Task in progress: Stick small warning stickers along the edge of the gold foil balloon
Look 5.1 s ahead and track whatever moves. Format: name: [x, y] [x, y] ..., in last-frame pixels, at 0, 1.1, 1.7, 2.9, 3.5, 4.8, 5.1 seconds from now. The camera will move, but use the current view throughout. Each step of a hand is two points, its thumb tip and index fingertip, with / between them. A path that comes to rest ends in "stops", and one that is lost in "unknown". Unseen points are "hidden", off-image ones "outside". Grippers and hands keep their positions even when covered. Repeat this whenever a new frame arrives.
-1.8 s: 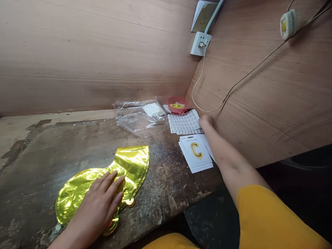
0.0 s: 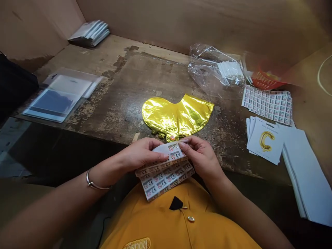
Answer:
sheet of CE warning stickers: [165, 171] [169, 167] [170, 173] [173, 171] [175, 171] [175, 168] [175, 166]
left hand: [171, 158]/[171, 157] [174, 156]/[176, 161] [177, 157]/[176, 162] [168, 158]/[178, 159] [175, 155]/[176, 159] [168, 156]/[167, 157] [169, 157]/[167, 159]
right hand: [179, 143]/[178, 145] [178, 156]/[176, 153] [182, 154]/[178, 154] [191, 145]/[190, 149] [191, 150]/[187, 145] [174, 125]/[176, 129] [175, 128]/[176, 132]

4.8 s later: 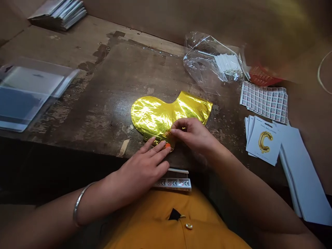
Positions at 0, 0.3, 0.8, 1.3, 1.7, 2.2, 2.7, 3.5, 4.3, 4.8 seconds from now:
gold foil letter balloon: [170, 116] [170, 116] [170, 116] [170, 116] [170, 116] [172, 117] [172, 115] [170, 116] [167, 113] [182, 112]
left hand: [163, 167]/[162, 168] [164, 168]/[162, 169] [164, 168]/[162, 169] [165, 167]/[163, 168] [162, 167]/[162, 168] [152, 170]/[155, 173] [157, 164]/[157, 167] [163, 166]/[161, 167] [163, 156]/[162, 157] [161, 156]/[162, 158]
right hand: [170, 130]/[171, 134] [170, 133]/[172, 137] [170, 134]/[170, 137] [168, 135]/[175, 126] [180, 128]/[174, 123] [173, 141]/[174, 144] [171, 147]/[169, 136] [175, 118]/[183, 130] [199, 97]/[195, 97] [236, 63]/[240, 62]

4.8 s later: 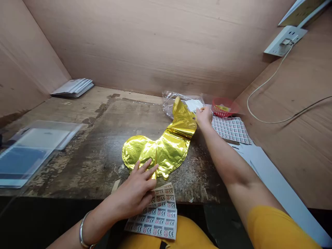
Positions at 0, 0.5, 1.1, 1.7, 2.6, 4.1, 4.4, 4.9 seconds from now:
sheet of CE warning stickers: [156, 214] [154, 215] [159, 206] [153, 207] [153, 218] [155, 222] [157, 224] [157, 226]
left hand: [149, 192]/[150, 194] [149, 192]/[151, 194] [153, 194]/[151, 187] [139, 194]/[133, 173] [165, 214]/[162, 216] [167, 206]/[166, 213] stops
right hand: [195, 109]/[198, 108] [182, 136]/[188, 128] [166, 191]/[165, 189] [174, 185]/[176, 182] [174, 201]/[172, 200] [170, 204]/[168, 206] [168, 208]/[168, 209] [172, 204]/[169, 207]

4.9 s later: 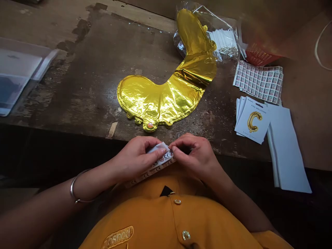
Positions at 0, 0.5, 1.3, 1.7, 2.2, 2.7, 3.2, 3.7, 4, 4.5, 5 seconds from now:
sheet of CE warning stickers: [156, 163] [156, 164] [158, 161] [161, 154] [159, 169] [151, 165] [145, 157] [146, 155] stops
left hand: [169, 150]/[167, 155] [167, 151]/[167, 158] [167, 151]/[169, 144] [165, 149]/[174, 147] [167, 153]/[173, 156] [157, 152]/[158, 127] [144, 140]/[144, 143] [141, 139]/[145, 143] [140, 139]/[145, 143] [141, 139]/[145, 143] [142, 139]/[149, 141]
right hand: [174, 148]/[169, 150] [169, 151]/[170, 153] [175, 145]/[175, 149] [176, 148]/[175, 151] [176, 147]/[173, 141] [176, 128]/[176, 132] [158, 110]/[159, 115] [154, 114]/[156, 118] [154, 114]/[156, 118] [154, 114]/[155, 119] [151, 111]/[158, 108]

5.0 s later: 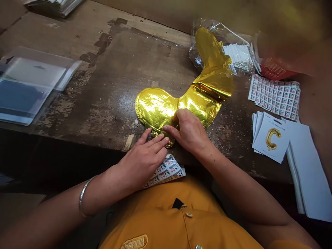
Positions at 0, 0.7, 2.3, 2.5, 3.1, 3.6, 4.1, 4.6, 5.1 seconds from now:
gold foil letter balloon: [197, 102] [197, 102] [190, 105] [192, 106] [199, 108] stops
sheet of CE warning stickers: [164, 172] [156, 179] [157, 170] [158, 171] [154, 176] [151, 166] [158, 161] [164, 168] [163, 167]
left hand: [159, 155]/[165, 156] [154, 161]/[156, 162] [165, 148]/[165, 151] [166, 148]/[165, 150] [174, 154]/[165, 150] [135, 168]/[103, 134] [142, 164]/[135, 149] [141, 169]/[138, 170] [141, 166]/[138, 166]
right hand: [168, 124]/[174, 121] [173, 144]/[163, 141] [243, 40]/[240, 48] [244, 44]/[237, 48] [177, 168]/[177, 147] [185, 157]/[197, 145] [187, 165]/[185, 151] [191, 169]/[192, 164] [189, 169]/[188, 165]

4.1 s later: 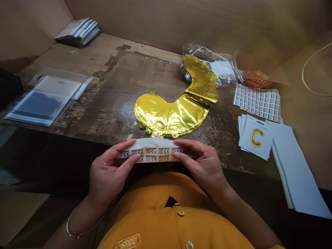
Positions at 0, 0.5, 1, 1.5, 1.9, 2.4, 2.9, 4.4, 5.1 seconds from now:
sheet of CE warning stickers: [151, 151] [156, 156] [155, 156] [156, 156] [155, 156] [156, 156] [160, 160] [156, 165] [155, 168]
left hand: [139, 153]/[133, 142] [138, 157]/[135, 158] [138, 156]/[135, 157] [142, 152]/[138, 156] [143, 152]/[138, 157] [153, 158]/[148, 135] [164, 159]/[161, 156] [163, 157]/[161, 162] [163, 158]/[160, 163]
right hand: [174, 153]/[173, 143] [177, 156]/[178, 152] [175, 157]/[176, 154] [177, 152]/[176, 153] [180, 151]/[175, 150] [175, 153]/[172, 153] [171, 157]/[167, 158] [171, 152]/[168, 150] [173, 152]/[172, 151]

